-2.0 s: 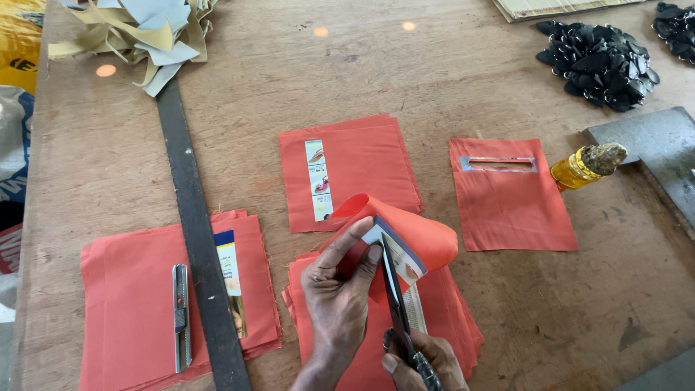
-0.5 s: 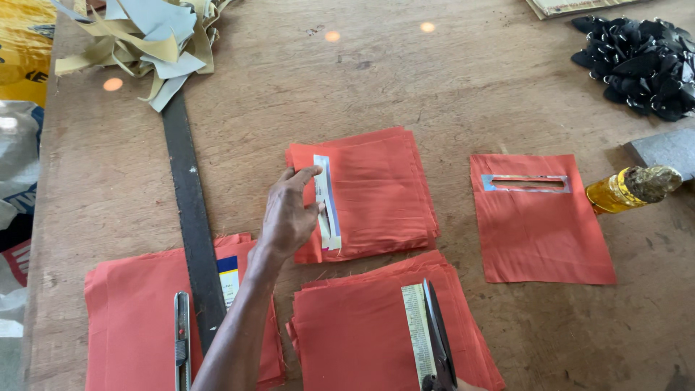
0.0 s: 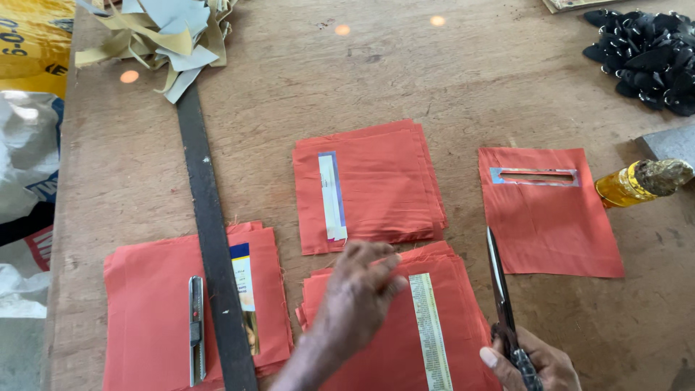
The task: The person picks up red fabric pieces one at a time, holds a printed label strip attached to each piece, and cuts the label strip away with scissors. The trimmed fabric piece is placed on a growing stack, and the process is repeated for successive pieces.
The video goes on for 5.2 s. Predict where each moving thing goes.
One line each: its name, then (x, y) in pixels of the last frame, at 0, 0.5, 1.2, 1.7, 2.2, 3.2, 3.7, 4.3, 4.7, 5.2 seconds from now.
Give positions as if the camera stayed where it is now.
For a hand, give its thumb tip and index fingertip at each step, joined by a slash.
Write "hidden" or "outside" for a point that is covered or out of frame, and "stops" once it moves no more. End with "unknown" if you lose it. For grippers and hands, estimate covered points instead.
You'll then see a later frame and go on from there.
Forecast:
black-handled scissors: (506, 317) (504, 327) (497, 347) (525, 354) (479, 350) (490, 343) (492, 344) (450, 338) (446, 334) (445, 331)
red fabric piece with pale printed label: (396, 331) (398, 335) (413, 355) (391, 326) (395, 332) (392, 333) (391, 332) (426, 300) (429, 296) (426, 293)
left hand: (395, 281)/(394, 258) (405, 296)/(405, 281) (410, 330)/(400, 318) (397, 284)/(403, 265) (411, 289)/(422, 264) (416, 293)/(432, 268) (412, 293)/(432, 269) (414, 273)/(414, 236) (416, 269)/(412, 230) (415, 265)/(412, 227)
right hand: (486, 350)/(497, 345) (485, 345)/(506, 327) (493, 362)/(514, 354) outside/(521, 384) outside/(506, 386) (490, 383)/(527, 380) (496, 379)/(526, 374) outside/(453, 388) (440, 385)/(445, 381) (435, 369)/(441, 370)

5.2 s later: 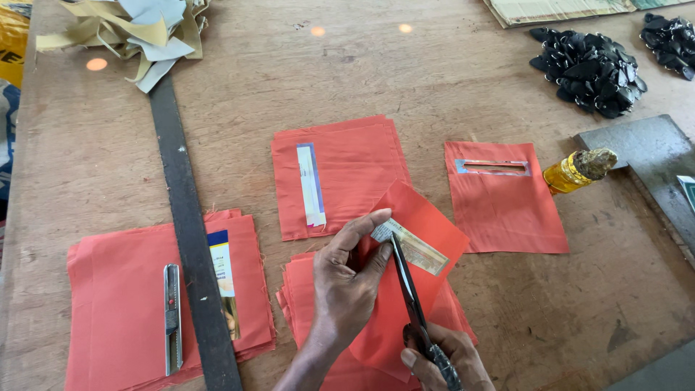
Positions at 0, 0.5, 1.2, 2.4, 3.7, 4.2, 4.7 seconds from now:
black-handled scissors: (417, 317) (416, 316) (416, 316) (487, 281) (432, 329) (440, 327) (447, 322)
red fabric piece with pale printed label: (400, 277) (397, 274) (397, 275) (404, 333) (416, 258) stops
left hand: (390, 250)/(386, 213) (390, 249)/(387, 214) (390, 249)/(387, 214) (386, 292)/(365, 252) (377, 259)/(381, 230) stops
right hand: (409, 354)/(414, 356) (403, 351)/(410, 351) (402, 353)/(413, 355) (455, 367)/(440, 306) (438, 376)/(437, 361) (449, 371)/(447, 331) (444, 363)/(470, 356)

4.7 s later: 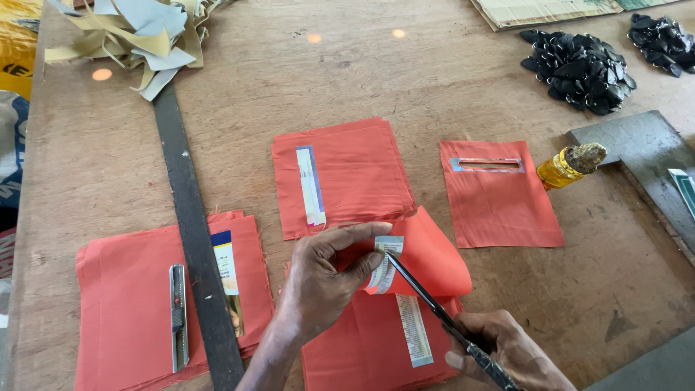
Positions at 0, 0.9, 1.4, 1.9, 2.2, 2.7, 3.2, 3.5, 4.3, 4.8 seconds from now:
black-handled scissors: (447, 319) (448, 319) (423, 328) (408, 321) (403, 317) (401, 316) (395, 316) (394, 316) (410, 339) (413, 345)
red fabric piece with pale printed label: (413, 258) (414, 265) (401, 243) (397, 233) (397, 233) (400, 232) (399, 233) (399, 232) (415, 186) (354, 182)
left hand: (380, 260)/(385, 228) (380, 262)/(391, 233) (370, 244)/(370, 213) (378, 248)/(371, 213) (377, 248)/(369, 213) (375, 248)/(368, 215) (376, 249)/(367, 216) (376, 249)/(366, 216) (403, 185)/(412, 163) (318, 186)/(305, 148)
right hand: (446, 359)/(472, 352) (452, 358)/(471, 351) (431, 378)/(438, 380) (405, 365)/(411, 369) (398, 356)/(402, 355) (391, 353)/(393, 352) (386, 355)/(384, 356) (388, 354)/(386, 353) (402, 344)/(397, 346) (412, 342)/(406, 347)

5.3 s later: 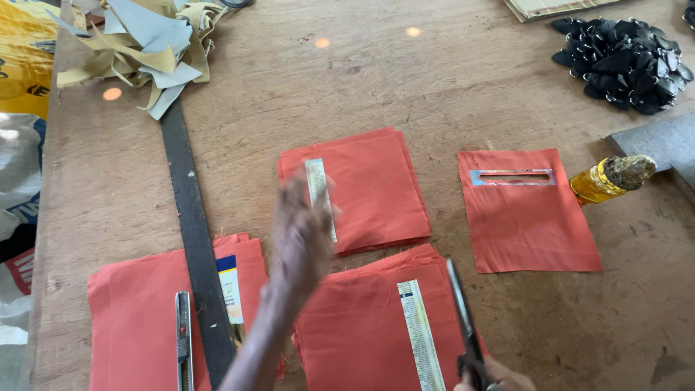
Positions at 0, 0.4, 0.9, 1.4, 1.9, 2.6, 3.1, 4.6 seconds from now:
black-handled scissors: (472, 345) (490, 324) (492, 326) (487, 328) (484, 329) (486, 296) (483, 302) (478, 375)
red fabric piece with black-marked label: (380, 335) (380, 335) (392, 344) (395, 360) (394, 358) (387, 351) (389, 343) (380, 360)
left hand: (330, 213)/(329, 193) (397, 288)/(397, 275) (382, 281)/(398, 268) (395, 308)/(396, 297) (396, 315)/(399, 298) (407, 318)/(413, 299) (409, 320)/(416, 301) (395, 304)/(407, 278)
right hand: (467, 355)/(459, 360) (472, 348)/(497, 353) (473, 345)/(502, 351) (484, 355)/(512, 352) (485, 353)/(510, 350) (468, 312)/(493, 323) (467, 316)/(493, 328) outside

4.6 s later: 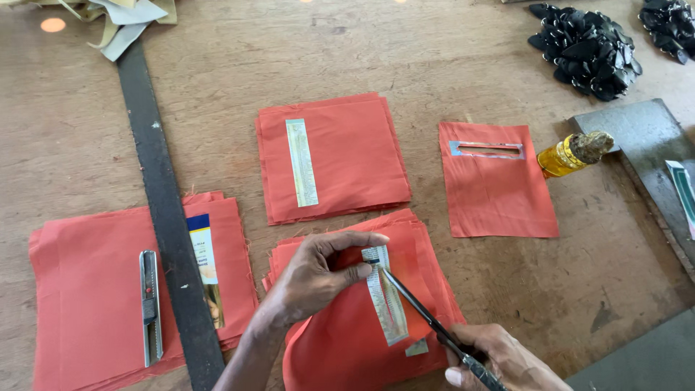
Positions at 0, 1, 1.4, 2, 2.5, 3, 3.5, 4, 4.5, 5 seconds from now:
black-handled scissors: (443, 335) (452, 314) (454, 315) (446, 317) (425, 301) (415, 294) (414, 291) (412, 291) (411, 293) (432, 315)
red fabric piece with black-marked label: (361, 317) (356, 301) (358, 302) (363, 285) (388, 263) (387, 258) (388, 255) (388, 254) (389, 254) (385, 250)
left hand: (372, 269)/(384, 244) (381, 270)/(403, 238) (384, 268)/(406, 238) (376, 242)/(389, 206) (386, 236)/(385, 194) (385, 231)/(381, 186) (386, 229)/(378, 184) (387, 227)/(379, 182) (387, 228)/(378, 184) (371, 249)/(352, 190)
right hand: (450, 376)/(467, 366) (459, 354)/(468, 343) (460, 353)/(476, 342) (451, 363)/(466, 353) (424, 350)/(417, 338) (405, 329)/(410, 324) (402, 328)/(407, 322) (397, 328)/(406, 328) (396, 329)/(400, 329) (415, 339)/(424, 332)

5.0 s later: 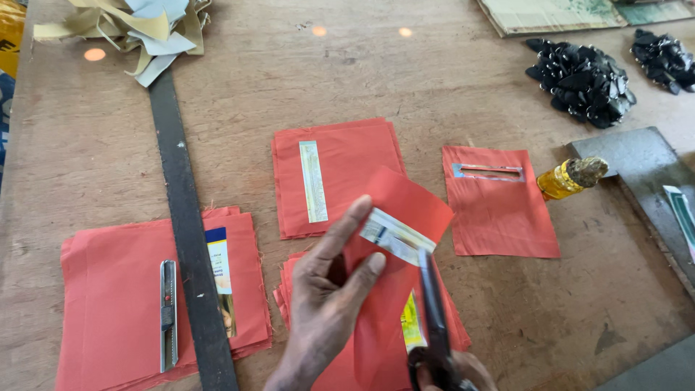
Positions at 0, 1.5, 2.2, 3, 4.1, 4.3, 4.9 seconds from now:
black-handled scissors: (437, 337) (434, 319) (431, 320) (435, 317) (442, 313) (438, 315) (407, 318)
red fabric piece with black-marked label: (391, 266) (375, 260) (376, 269) (376, 272) (376, 272) (373, 276) (397, 238)
left hand: (377, 264)/(361, 209) (364, 244)/(366, 216) (374, 253)/(375, 219) (377, 257)/(379, 221) (375, 260)/(379, 226) (371, 258)/(383, 235) (372, 242)/(367, 207)
right hand: (420, 361)/(428, 354) (437, 374)/(437, 357) (436, 371)/(446, 360) (433, 351)/(458, 346) (446, 336)/(462, 326) (446, 350)/(458, 336) (407, 368)/(414, 366)

